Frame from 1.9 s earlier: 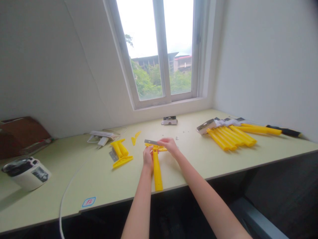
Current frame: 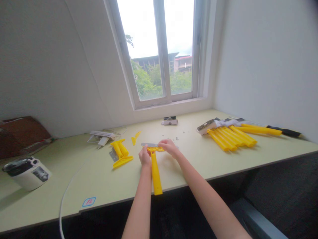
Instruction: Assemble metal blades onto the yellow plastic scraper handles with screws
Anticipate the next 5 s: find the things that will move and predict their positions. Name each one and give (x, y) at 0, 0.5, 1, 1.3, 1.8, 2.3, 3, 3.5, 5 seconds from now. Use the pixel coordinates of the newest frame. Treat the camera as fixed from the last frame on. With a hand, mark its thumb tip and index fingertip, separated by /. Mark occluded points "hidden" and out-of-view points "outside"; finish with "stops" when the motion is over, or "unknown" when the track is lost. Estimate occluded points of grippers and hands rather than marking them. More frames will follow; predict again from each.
yellow plastic scraper handle: (156, 171) (158, 170) (161, 169) (163, 168) (165, 167) (164, 167) (164, 165) (164, 165) (166, 166)
yellow plastic clamp plate: hidden hidden hidden hidden hidden hidden (161, 149) (153, 139) (152, 144)
left hand: (147, 144)/(149, 146) (147, 145)/(149, 147) (144, 146)/(146, 146) (145, 146)/(147, 146) (146, 147)/(148, 146) (144, 148)/(147, 147) (142, 148)/(144, 148) (144, 148)/(146, 147) (145, 148)/(147, 147)
right hand: (159, 145)/(159, 148) (158, 145)/(159, 147) (160, 144)/(161, 146) (161, 143)/(161, 145) (161, 142)/(161, 145) (160, 141)/(159, 144) (161, 152)/(160, 149) (159, 139)/(159, 136) (157, 141)/(155, 142)

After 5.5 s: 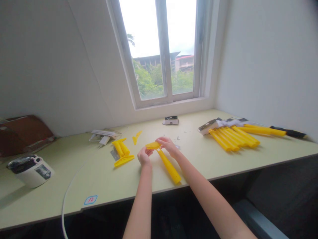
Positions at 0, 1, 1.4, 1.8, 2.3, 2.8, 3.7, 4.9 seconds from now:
yellow plastic scraper handle: (168, 165) (167, 166) (167, 166) (167, 166) (166, 164) (160, 167) (158, 170) (159, 171)
yellow plastic clamp plate: (154, 145) (154, 146) (154, 146) (154, 146) (156, 142) (154, 144) (159, 146) (164, 149)
left hand: (146, 148)/(149, 146) (146, 149)/(149, 146) (146, 149)/(148, 147) (144, 149)/(147, 147) (155, 143)/(159, 143) (155, 144)/(158, 146) (159, 146)/(160, 149) (163, 149)/(166, 150)
right hand: (158, 140)/(156, 142) (158, 142)/(156, 141) (158, 143)/(158, 142) (158, 143)/(159, 142) (162, 139)/(163, 138) (158, 142)/(158, 141) (177, 141)/(175, 141) (160, 145)/(159, 145)

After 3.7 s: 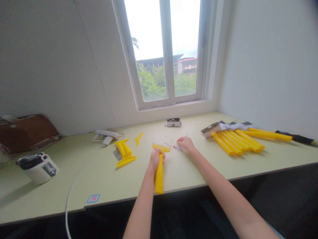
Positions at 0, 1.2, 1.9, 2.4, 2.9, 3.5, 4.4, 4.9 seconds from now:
yellow plastic clamp plate: (161, 147) (166, 151) (166, 150) (165, 150) (164, 149) stops
left hand: (161, 148)/(162, 151) (165, 151)/(168, 152) (164, 150)/(168, 151) (164, 151)/(168, 152) (164, 150)/(165, 153) stops
right hand: (179, 143)/(177, 143) (162, 147)/(161, 147) (162, 147)/(162, 148) (162, 148)/(162, 148) (185, 137)/(183, 137) (184, 141)/(182, 143) (168, 150)/(168, 150) (167, 151)/(166, 150)

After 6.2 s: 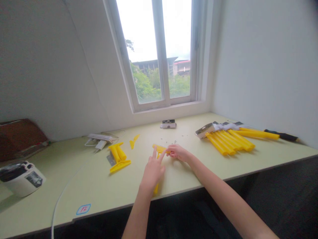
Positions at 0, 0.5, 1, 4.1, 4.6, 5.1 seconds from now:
yellow plastic scraper handle: (158, 172) (158, 173) (153, 168) (154, 167) stops
yellow plastic clamp plate: (160, 149) (160, 149) (154, 142) (159, 147) (158, 147) (157, 146)
left hand: (162, 165)/(166, 150) (160, 161)/(165, 150) (155, 153)/(156, 144) (160, 152)/(159, 144) (159, 151)/(158, 144) unknown
right hand: (167, 151)/(167, 152) (166, 150)/(167, 152) (170, 139)/(166, 144) (159, 143)/(159, 145) (159, 143)/(157, 145) (167, 141)/(165, 142)

